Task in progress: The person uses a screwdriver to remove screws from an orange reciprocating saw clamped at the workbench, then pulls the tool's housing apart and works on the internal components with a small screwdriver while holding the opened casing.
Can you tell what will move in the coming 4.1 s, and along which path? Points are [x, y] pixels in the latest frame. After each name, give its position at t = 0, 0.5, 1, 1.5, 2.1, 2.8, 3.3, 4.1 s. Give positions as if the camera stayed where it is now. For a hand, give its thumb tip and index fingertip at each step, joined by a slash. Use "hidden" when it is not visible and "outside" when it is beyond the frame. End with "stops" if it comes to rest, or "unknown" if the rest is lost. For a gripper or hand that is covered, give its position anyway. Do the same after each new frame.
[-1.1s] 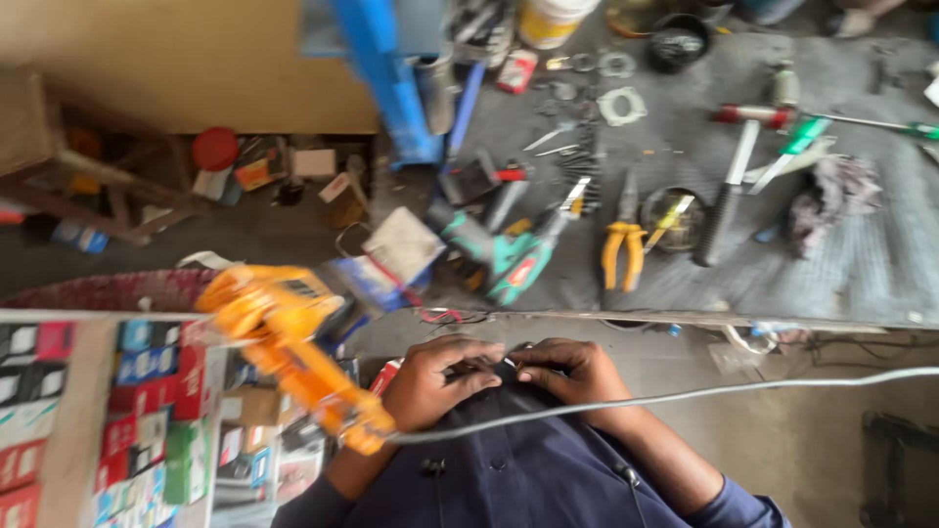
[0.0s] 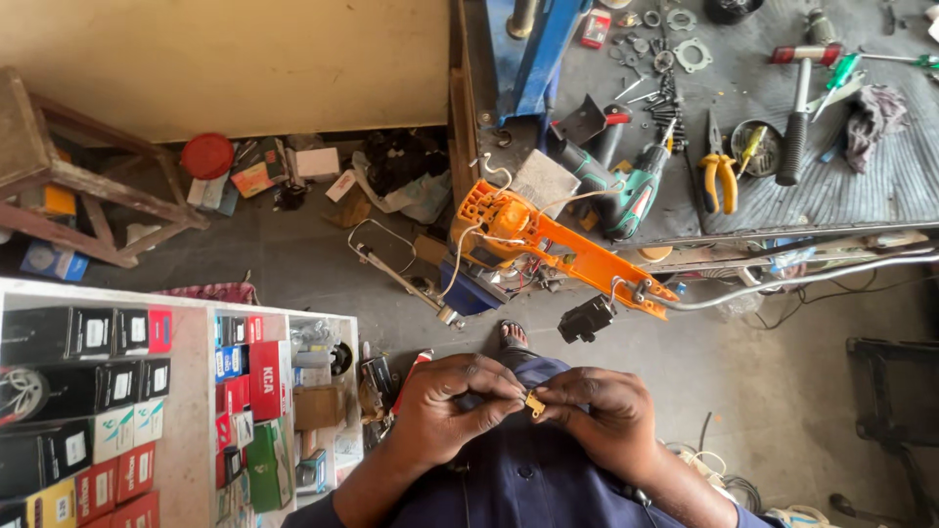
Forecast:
small brass carbon brush holder: [536, 405] [516, 394] [516, 364] [578, 259] [569, 232] [569, 234] [550, 201] hidden
left hand: [514, 407]/[511, 396] [498, 404]/[497, 390] [503, 378]/[500, 357] [563, 285]/[554, 262] [556, 261]/[546, 245] [553, 256]/[545, 242] [543, 227]/[534, 207] [492, 191]/[467, 136]
right hand: [540, 410]/[544, 393] [521, 396]/[535, 376] [539, 382]/[530, 362] [618, 276]/[603, 252] [636, 248]/[595, 215] [614, 254]/[594, 226] [595, 229]/[571, 201] [567, 212]/[552, 188]

